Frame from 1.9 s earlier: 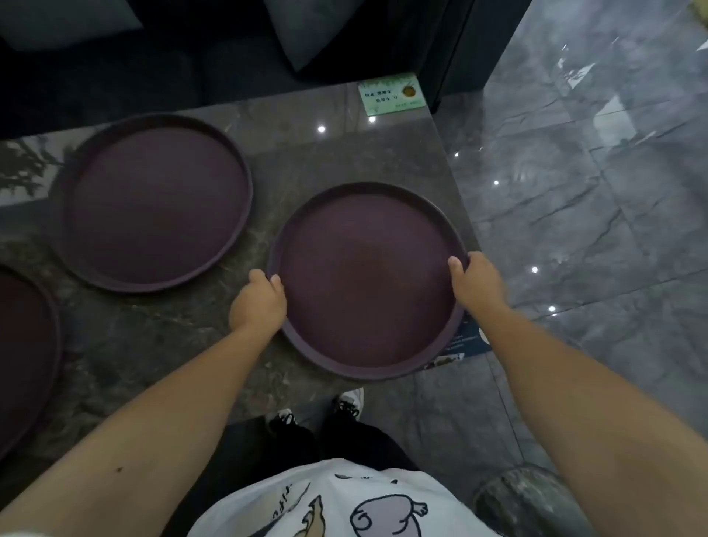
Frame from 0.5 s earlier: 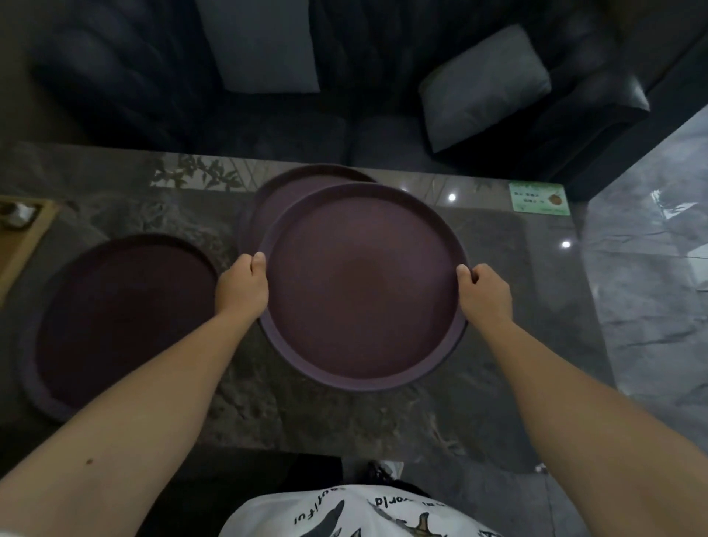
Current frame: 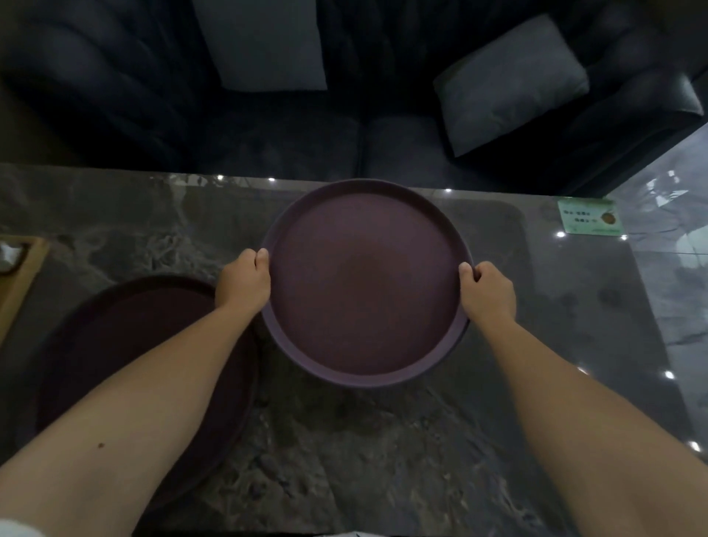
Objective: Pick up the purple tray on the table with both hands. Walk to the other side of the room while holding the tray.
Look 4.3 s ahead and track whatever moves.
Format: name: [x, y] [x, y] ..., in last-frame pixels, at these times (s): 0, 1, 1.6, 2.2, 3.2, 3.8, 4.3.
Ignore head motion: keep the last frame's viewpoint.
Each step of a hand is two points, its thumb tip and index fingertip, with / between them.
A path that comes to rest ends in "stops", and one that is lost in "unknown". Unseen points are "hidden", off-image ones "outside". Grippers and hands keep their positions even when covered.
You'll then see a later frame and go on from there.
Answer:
round purple tray: [366, 282] [359, 275] [354, 276] [286, 351] [135, 397] [143, 389] [148, 386]
left hand: [260, 249]/[256, 273] [269, 244]/[257, 257] [250, 246]/[246, 267] [136, 350]/[148, 374] outside [12, 386]/[15, 404] [19, 382]/[24, 401]
right hand: [466, 264]/[474, 287] [446, 260]/[459, 273] [454, 254]/[462, 279] [398, 291]/[410, 316] [243, 345]/[261, 361] [248, 347]/[265, 359] [251, 345]/[270, 361]

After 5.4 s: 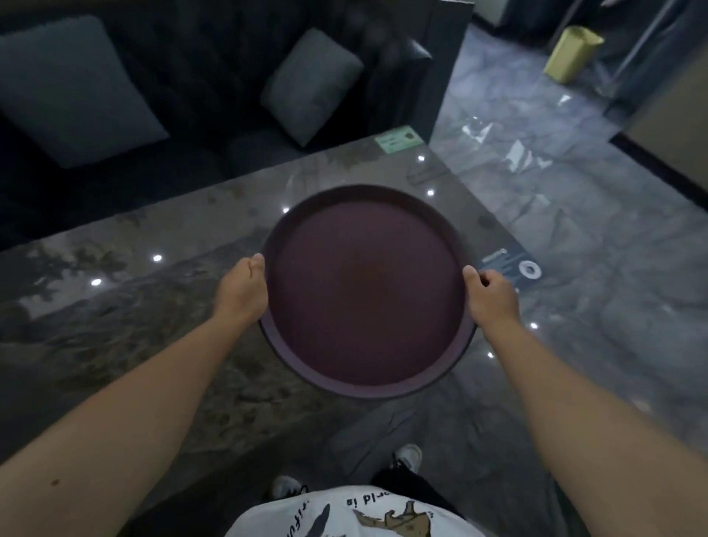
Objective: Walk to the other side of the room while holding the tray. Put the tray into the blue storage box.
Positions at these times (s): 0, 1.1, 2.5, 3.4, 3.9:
round purple tray: [366, 291] [639, 263] [645, 78] outside outside
left hand: [257, 254]/[260, 281] [573, 187]/[556, 207] [588, 47]/[581, 66] outside outside
right hand: [468, 267]/[469, 288] outside outside/[707, 88] outside outside

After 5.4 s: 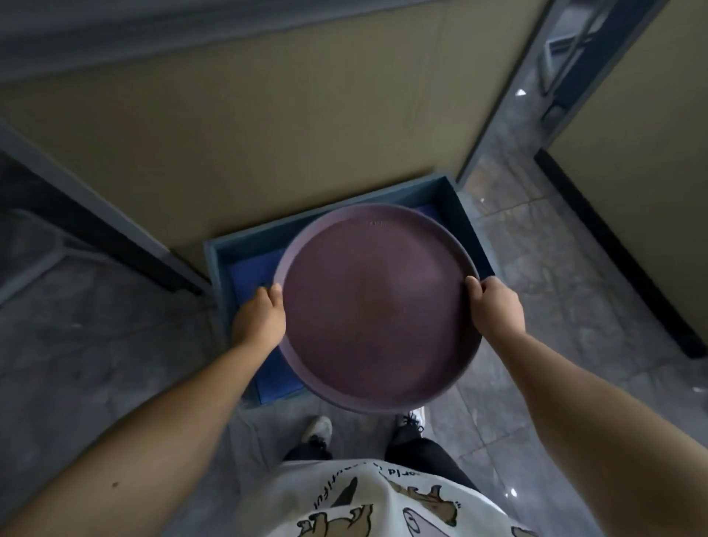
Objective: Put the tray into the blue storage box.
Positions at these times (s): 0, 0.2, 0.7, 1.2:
left hand: [273, 281]/[269, 305] [286, 288]/[276, 307] [290, 301]/[282, 319] [291, 301]/[286, 320]
right hand: [472, 275]/[479, 299] [471, 261]/[478, 280] [459, 270]/[466, 282] [459, 270]/[467, 278]

